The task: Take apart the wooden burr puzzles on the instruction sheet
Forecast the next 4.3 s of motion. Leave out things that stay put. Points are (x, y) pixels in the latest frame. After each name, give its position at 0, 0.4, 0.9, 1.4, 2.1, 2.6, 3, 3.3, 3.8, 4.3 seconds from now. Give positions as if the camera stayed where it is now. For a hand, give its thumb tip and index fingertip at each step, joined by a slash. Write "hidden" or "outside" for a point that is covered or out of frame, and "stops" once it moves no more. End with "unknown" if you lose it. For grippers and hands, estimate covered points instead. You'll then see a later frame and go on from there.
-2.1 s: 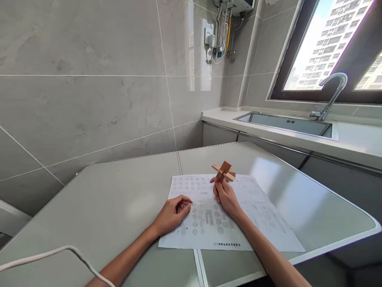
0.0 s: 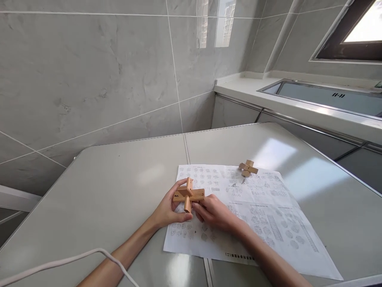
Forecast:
flat notched wooden puzzle slat: (189, 198) (188, 198) (195, 204) (197, 206) (192, 200) (202, 191) (210, 184) (209, 185) (216, 191) (185, 168)
flat notched wooden puzzle slat: (189, 195) (189, 195) (193, 201) (192, 204) (194, 196) (202, 186) (208, 181) (209, 179) (217, 172) (218, 170)
flat wooden slat with oval slot: (187, 193) (185, 189) (197, 198) (201, 200) (199, 193) (207, 185) (215, 180) (214, 178) (219, 175) (220, 174)
left hand: (192, 219)/(190, 180) (193, 216)/(191, 180) (200, 225)/(193, 184) (202, 229)/(195, 186) (198, 212)/(196, 193) (205, 199)/(204, 187) (213, 191)/(212, 195) (211, 191)/(208, 198) (209, 194)/(210, 204) (180, 172)/(180, 181)
right hand: (193, 205)/(203, 219) (198, 208)/(209, 216) (203, 200)/(207, 213) (202, 201)/(205, 212) (205, 198)/(208, 208) (212, 187)/(213, 200) (218, 184)/(217, 197) (219, 183)/(217, 196) (226, 176)/(227, 190) (227, 174)/(229, 187)

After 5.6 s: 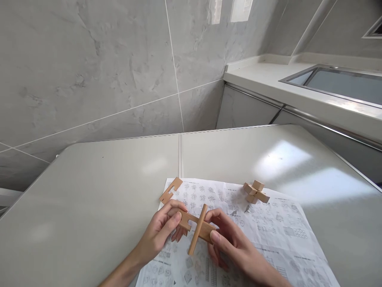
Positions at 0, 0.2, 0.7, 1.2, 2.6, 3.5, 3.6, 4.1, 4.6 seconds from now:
flat notched wooden puzzle slat: (196, 226) (197, 226) (197, 227) (196, 225) (196, 221) (198, 223) (198, 223) (195, 205) (197, 211)
flat wooden slat with oval slot: (198, 230) (198, 230) (201, 235) (213, 235) (213, 232) (218, 233) (217, 234) (218, 225) (219, 220)
left hand: (180, 213)/(185, 215) (181, 212)/(186, 216) (183, 212)/(187, 217) (182, 211)/(187, 217) (181, 206)/(184, 212) (182, 210)/(186, 214) (182, 209)/(186, 214) (181, 206)/(182, 206) (188, 215)/(187, 213)
right hand: (209, 232)/(204, 230) (211, 234)/(201, 210) (211, 233)/(202, 220) (213, 222)/(207, 220) (212, 226)/(211, 223) (216, 226)/(216, 227) (216, 229)/(216, 228) (217, 221)/(218, 212) (225, 219)/(217, 204)

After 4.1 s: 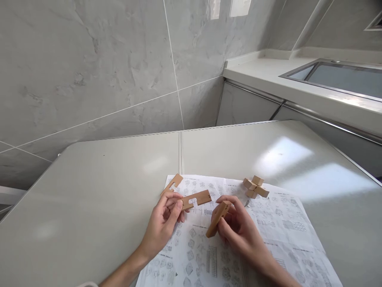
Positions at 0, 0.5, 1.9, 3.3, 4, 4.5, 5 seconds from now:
flat notched wooden puzzle slat: (195, 200) (197, 206) (198, 208) (182, 190) (179, 193) stops
flat wooden slat with oval slot: (218, 219) (219, 215) (214, 218) (191, 196) stops
notched wooden puzzle block: (255, 187) (255, 187) (255, 187) (255, 187) (210, 219) (192, 235) (195, 248)
notched wooden puzzle block: (256, 187) (256, 187) (256, 187) (256, 187) (214, 221) (196, 233) (200, 246)
wooden puzzle block marked G: (256, 186) (256, 186) (256, 186) (256, 186) (208, 223) (192, 226) (194, 240)
left hand: (181, 201)/(183, 201) (189, 210)/(188, 208) (191, 212)/(193, 210) (189, 213)/(195, 204) (193, 241)/(198, 209) (190, 265)/(197, 217) outside/(198, 224)
right hand: (217, 215)/(218, 207) (225, 213)/(217, 199) (219, 213)/(212, 202) (241, 189)/(245, 173) (210, 259)/(215, 265) (207, 278)/(201, 278) (199, 264)/(198, 268)

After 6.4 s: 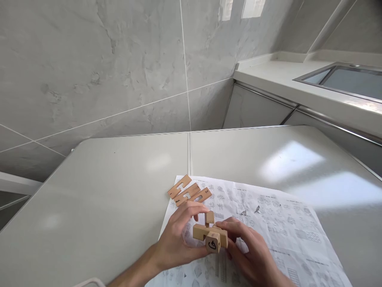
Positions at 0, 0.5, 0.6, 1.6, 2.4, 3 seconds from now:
notched wooden puzzle block: (209, 223) (207, 227) (205, 214) (205, 205) stops
notched wooden puzzle block: (209, 234) (216, 218) (217, 215) (212, 225) (208, 220) (206, 214)
wooden puzzle block marked G: (213, 241) (223, 220) (225, 216) (215, 232) (225, 215) (224, 218)
left hand: (217, 250)/(210, 213) (205, 234)/(213, 209) (201, 225)/(210, 202) (207, 227)/(207, 221) (205, 223)/(198, 227) (203, 219)/(195, 226)
right hand: (225, 235)/(215, 230) (225, 226)/(222, 223) (225, 224)/(223, 223) (217, 242)/(221, 248) (230, 221)/(239, 234) (227, 224)/(238, 237)

